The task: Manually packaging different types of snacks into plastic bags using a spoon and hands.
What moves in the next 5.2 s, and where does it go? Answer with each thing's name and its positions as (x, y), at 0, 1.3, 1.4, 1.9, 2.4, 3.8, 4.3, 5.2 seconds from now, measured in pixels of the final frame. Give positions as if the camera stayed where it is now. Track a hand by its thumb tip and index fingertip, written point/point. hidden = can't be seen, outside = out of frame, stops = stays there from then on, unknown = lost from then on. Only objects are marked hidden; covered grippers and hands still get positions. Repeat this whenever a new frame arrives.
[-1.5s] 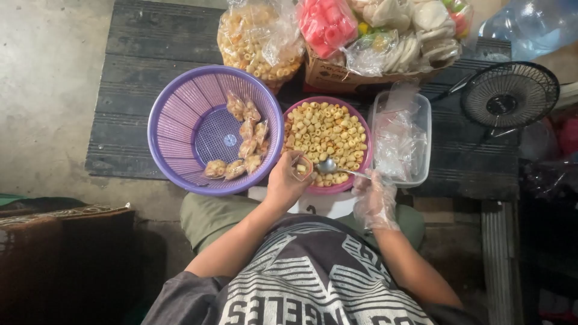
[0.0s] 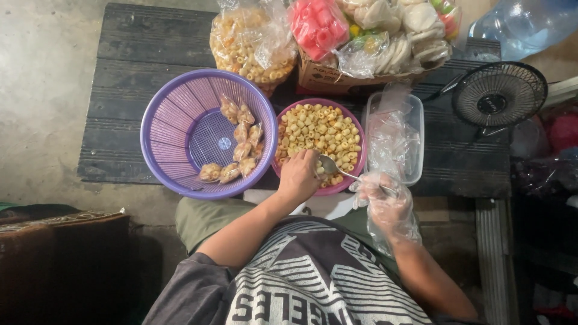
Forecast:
metal spoon: (345, 173) (337, 170) (338, 170) (359, 168) (354, 169) (309, 161) stops
small clear plastic snack bag: (318, 168) (298, 170) (298, 170) (312, 168) (319, 166) (300, 159) (320, 178) (322, 187)
left hand: (323, 180)/(315, 159) (308, 180)/(295, 158) (308, 180)/(296, 157) (312, 176)/(307, 157) (328, 177)/(320, 153) (314, 169)/(313, 151) (334, 199)/(333, 178) (333, 203)/(340, 178)
right hand: (353, 186)/(356, 184) (359, 171)/(354, 172) (364, 175)/(358, 170) (397, 166)/(389, 168) (363, 176)/(369, 179) (344, 192)/(346, 183) (321, 181)/(325, 175) (331, 169)/(333, 150)

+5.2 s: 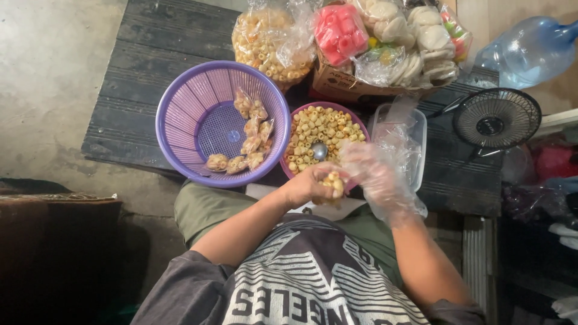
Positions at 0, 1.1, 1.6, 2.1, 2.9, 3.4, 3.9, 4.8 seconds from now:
metal spoon: (322, 157) (340, 152) (343, 177) (344, 177) (362, 171) (379, 163) (340, 180) (342, 179)
small clear plastic snack bag: (332, 183) (299, 167) (295, 166) (304, 167) (325, 181) (325, 173) (244, 119) (221, 120)
left hand: (342, 199)/(350, 176) (316, 182)/(309, 153) (307, 174)/(301, 149) (312, 178)/(307, 154) (333, 200)/(333, 183) (338, 178)/(341, 156) (248, 124)/(247, 116) (212, 111)/(209, 109)
right hand: (345, 165)/(347, 147) (353, 162)/(350, 164) (367, 179)/(366, 180) (374, 183)/(370, 180) (401, 171)/(391, 172) (423, 175)/(422, 177) (368, 187)/(365, 187) (397, 187)/(362, 196)

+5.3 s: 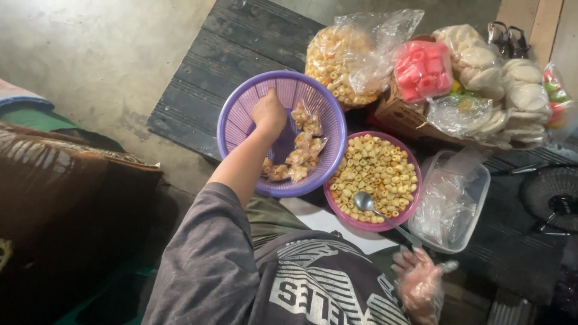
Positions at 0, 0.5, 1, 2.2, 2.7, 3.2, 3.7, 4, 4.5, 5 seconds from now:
small clear plastic snack bag: (281, 119) (285, 113) (288, 107) stops
small clear plastic snack bag: hidden hidden hidden hidden hidden (495, 199) (416, 201) (408, 199) (394, 200) (383, 215)
left hand: (274, 111)/(273, 95) (282, 101)/(280, 102) (271, 107)/(266, 116) (322, 159)/(318, 151) (332, 174)/(326, 160) (374, 198)/(381, 181) (427, 246)/(441, 184) (424, 236)/(436, 176) (402, 220)/(412, 186) (378, 236)/(389, 209)
right hand: (447, 266)/(416, 247) (433, 252)/(407, 239) (460, 270)/(442, 255) (460, 168)/(477, 166) (463, 169)/(470, 168) (499, 194)/(497, 194) (412, 210)/(419, 196) (414, 200)/(401, 194) (424, 217)/(425, 212) (400, 228)/(391, 219)

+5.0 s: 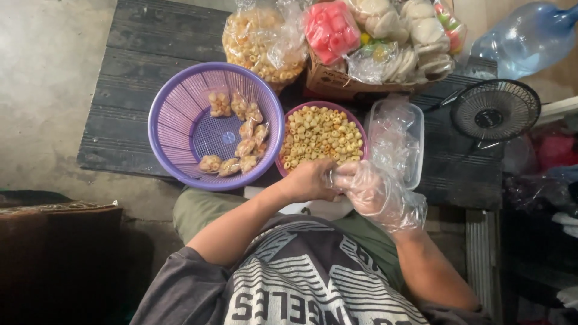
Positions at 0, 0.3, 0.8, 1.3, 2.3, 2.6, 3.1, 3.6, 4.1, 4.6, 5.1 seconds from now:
metal spoon: hidden (342, 178) (339, 178) (325, 180) (319, 182) (344, 173) (345, 182) (345, 177) (362, 174) (376, 165) (367, 173)
small clear plastic snack bag: (332, 177) (308, 160) (287, 158) (263, 154) (258, 164) (270, 164) (290, 168) (305, 164) (316, 169) (315, 159) (304, 164)
left hand: (335, 198)/(338, 170) (324, 180)/(318, 150) (303, 163)/(290, 138) (279, 156)/(264, 132) (275, 166)/(263, 144) (286, 169)/(274, 148) (307, 180)/(294, 151) (315, 174)/(306, 151) (316, 175)/(316, 156) (323, 166)/(313, 144) (319, 174)/(305, 151)
right hand: (349, 183)/(337, 178) (366, 184)/(365, 185) (367, 191)/(364, 180) (364, 205)/(356, 180) (329, 205)/(330, 206) (359, 193)/(351, 199) (383, 180)/(372, 183) (379, 183)/(369, 180) (401, 171)/(390, 174) (385, 170)/(384, 173) (384, 178)/(378, 187)

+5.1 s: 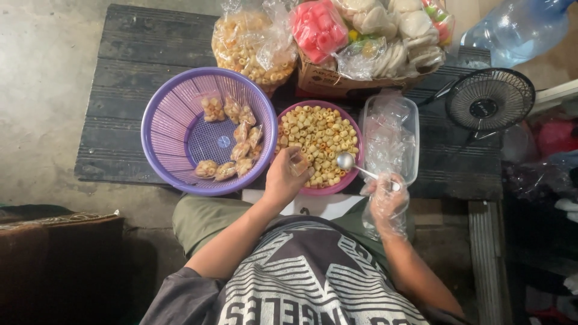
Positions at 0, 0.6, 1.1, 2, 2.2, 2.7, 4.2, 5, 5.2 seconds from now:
metal spoon: (361, 169) (343, 167) (358, 165) (363, 173) (355, 168) (340, 172) (365, 162) (344, 175) (346, 175)
small clear plastic snack bag: (298, 163) (299, 165) (314, 164) (301, 159) (299, 163) (299, 165) (309, 159) (295, 155) (297, 156)
left hand: (313, 173)/(298, 150) (310, 176)/(298, 152) (313, 175)/(309, 155) (315, 166)/(301, 141) (314, 171)/(300, 145) (309, 174)/(299, 150) (321, 169)/(313, 141) (310, 164)/(297, 139) (311, 167)/(300, 141)
right hand: (378, 173)/(373, 182) (370, 172)/(362, 169) (382, 172)/(385, 169) (379, 176)/(378, 181) (368, 171)/(366, 177) (369, 175)/(365, 171) (381, 172)/(379, 179) (373, 176)/(367, 177) (375, 175)/(370, 178)

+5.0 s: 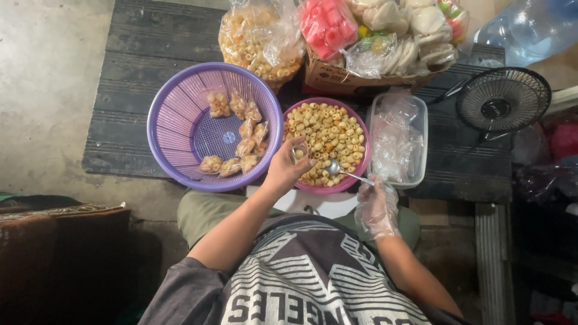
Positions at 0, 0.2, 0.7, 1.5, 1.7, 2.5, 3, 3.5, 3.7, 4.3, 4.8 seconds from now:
metal spoon: (349, 174) (350, 174) (357, 166) (354, 172) (350, 172) (346, 173) (351, 171) (360, 166) (361, 165) (365, 158) (352, 183)
small clear plastic snack bag: (299, 153) (301, 154) (324, 161) (298, 153) (297, 157) (299, 159) (309, 158) (320, 159) (324, 160) (319, 155) (300, 152)
left hand: (314, 163)/(301, 137) (315, 165)/(305, 139) (327, 175)/(324, 149) (314, 162)/(301, 137) (313, 166)/(299, 140) (311, 169)/(302, 143) (313, 169)/(309, 144) (319, 165)/(319, 145) (321, 169)/(324, 146) (332, 167)/(324, 139) (302, 149)/(310, 130)
right hand: (378, 176)/(371, 177) (379, 175)/(375, 178) (387, 164)/(382, 167) (368, 173)/(369, 176) (368, 174)/(368, 174) (372, 177)/(370, 175) (378, 174)/(374, 174) (391, 168)/(384, 169) (391, 158)/(380, 166) (382, 168)/(375, 171) (383, 173)/(375, 180)

